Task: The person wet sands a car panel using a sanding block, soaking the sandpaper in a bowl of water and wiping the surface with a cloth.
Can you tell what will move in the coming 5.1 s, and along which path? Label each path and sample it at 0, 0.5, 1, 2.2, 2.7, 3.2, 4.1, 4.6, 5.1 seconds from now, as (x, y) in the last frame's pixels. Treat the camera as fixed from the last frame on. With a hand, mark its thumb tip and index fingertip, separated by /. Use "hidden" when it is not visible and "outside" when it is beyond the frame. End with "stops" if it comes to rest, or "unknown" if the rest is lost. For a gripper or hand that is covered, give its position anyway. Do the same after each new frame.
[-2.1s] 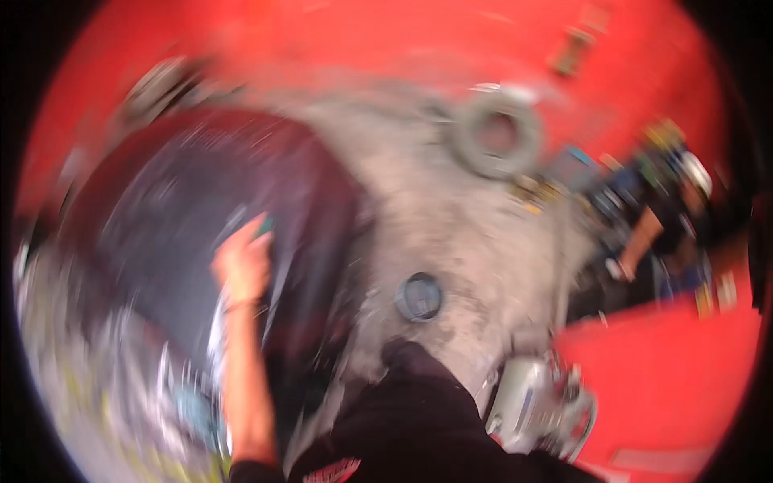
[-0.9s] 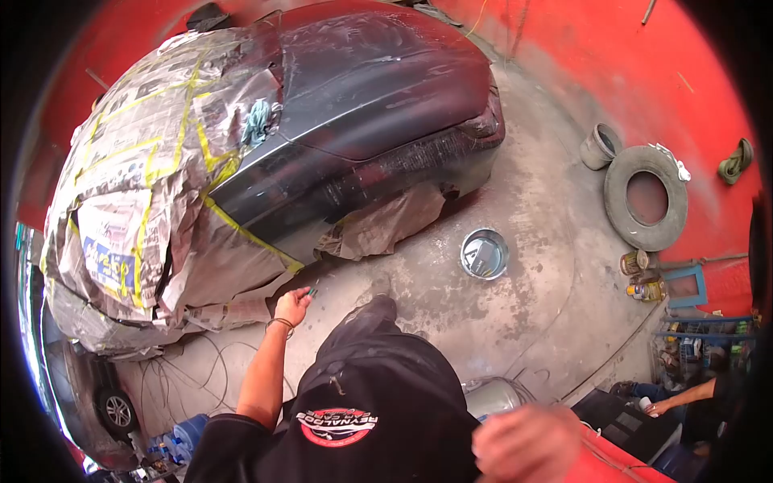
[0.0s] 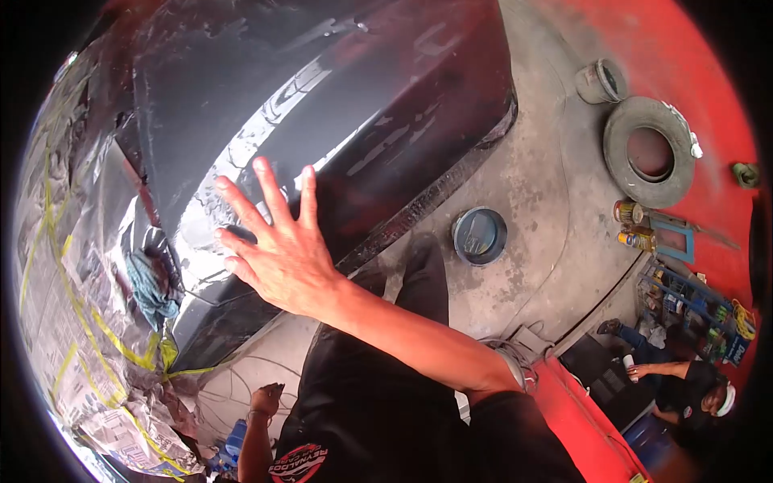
green sanding block with gray sandpaper: (277, 390) (290, 376) (313, 350) (392, 315) (491, 275) (481, 232) (563, 168) (277, 5) outside
light blue cloth: (151, 285) (151, 285) (151, 285) (148, 264) (441, 266) (472, 222) hidden hidden hidden
left hand: (281, 389)/(279, 384) (311, 424)/(307, 420) (319, 357)/(311, 344) (162, 294)/(141, 263) (452, 242)/(452, 240) (472, 233)/(478, 225) (433, 229)/(439, 209) (204, 164)/(186, 137) (220, 166)/(198, 136)
right hand: (236, 268)/(225, 236) (478, 23)/(472, 14) (298, 150)/(287, 136) (425, 317)/(380, 293) (497, 269)/(494, 267) (478, 229)/(481, 231) (569, 162)/(564, 140) (282, 13)/(272, 1) outside

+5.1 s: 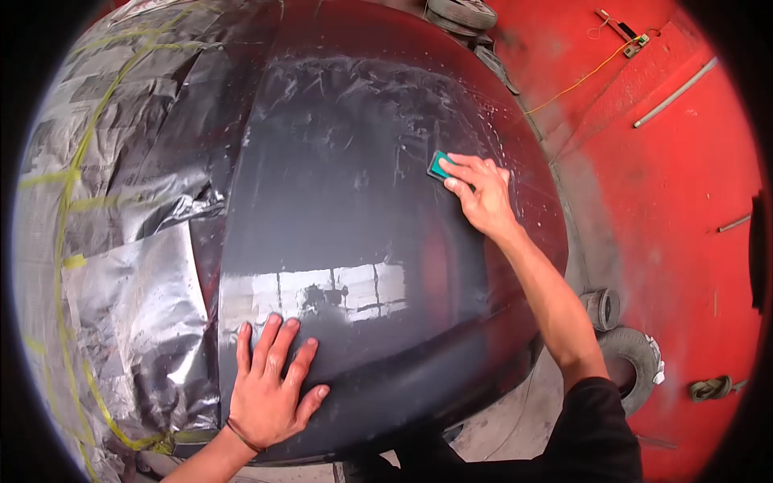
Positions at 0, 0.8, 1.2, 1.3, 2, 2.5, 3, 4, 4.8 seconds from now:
green sanding block with gray sandpaper: (442, 167) (420, 137) (366, 388) (361, 398) (358, 399) (347, 396) (346, 383) (339, 310) (408, 180)
left hand: (323, 390)/(310, 346) (325, 388)/(310, 347) (308, 359)/(373, 344) (307, 349)/(385, 348) (323, 378)/(359, 348) (299, 380)/(335, 332) (299, 365)/(332, 312) (301, 318)/(321, 256) (270, 381)/(275, 355)
right hand: (448, 176)/(444, 159) (420, 147)/(424, 125) (399, 407)/(349, 406) (396, 431)/(350, 435) (370, 420)/(388, 391) (353, 422)/(374, 387) (339, 413)/(350, 377) (328, 337)/(351, 294) (407, 202)/(409, 182)

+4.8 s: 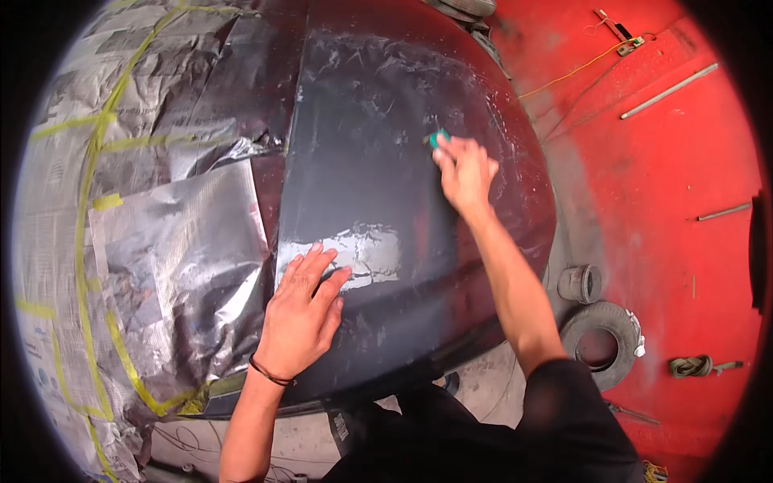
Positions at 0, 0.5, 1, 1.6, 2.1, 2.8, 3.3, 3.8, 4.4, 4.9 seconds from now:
green sanding block with gray sandpaper: (440, 141) (440, 117) (422, 87) (383, 44) (360, 42) (314, 32) (308, 39) (310, 50) (432, 143) (485, 178)
left hand: (334, 301)/(345, 273) (355, 309)/(350, 271) (354, 310)/(350, 274) (353, 311)/(351, 273) (353, 310)/(350, 269) (348, 308)/(347, 271) (348, 310)/(346, 270) (343, 310)/(342, 271) (386, 251)/(390, 206) (396, 69)/(394, 63)
right hand: (438, 158)/(440, 143) (442, 121)/(440, 109) (424, 90)/(422, 80) (388, 54)/(388, 48) (362, 54)/(362, 47) (318, 40)/(318, 33) (310, 50)/(311, 42) (314, 62)/(316, 53) (435, 157)/(433, 140) (482, 194)/(487, 173)

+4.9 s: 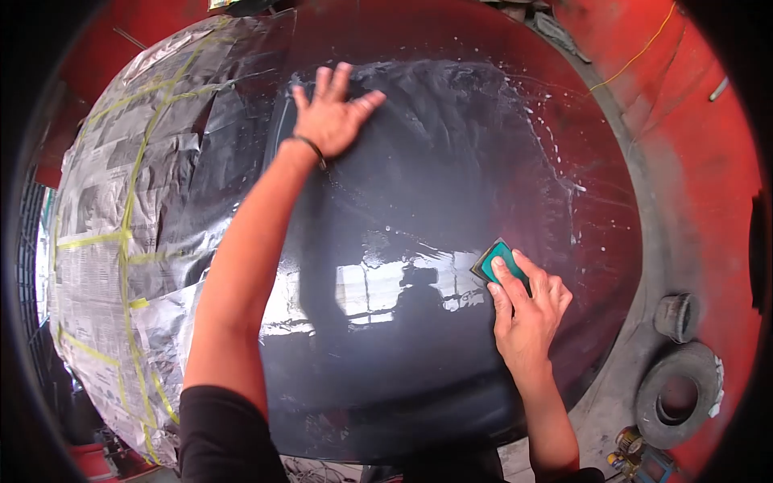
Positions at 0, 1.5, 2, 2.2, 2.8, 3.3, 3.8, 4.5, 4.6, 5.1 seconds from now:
green sanding block with gray sandpaper: (498, 266) (429, 99) (369, 110) (326, 262) (275, 186) (247, 250) (261, 310) (256, 356) (252, 384) (257, 401)
left hand: (370, 112)/(376, 100) (311, 424)/(308, 393) stops
right hand: (493, 288)/(497, 261) (440, 115)/(434, 105) (381, 129)/(380, 116) (337, 274)/(329, 258) (285, 194)/(275, 180) (256, 264)/(250, 248) (268, 324)/(262, 305) (264, 367)/(252, 349) (263, 395)/(247, 379) (270, 412)/(252, 399)

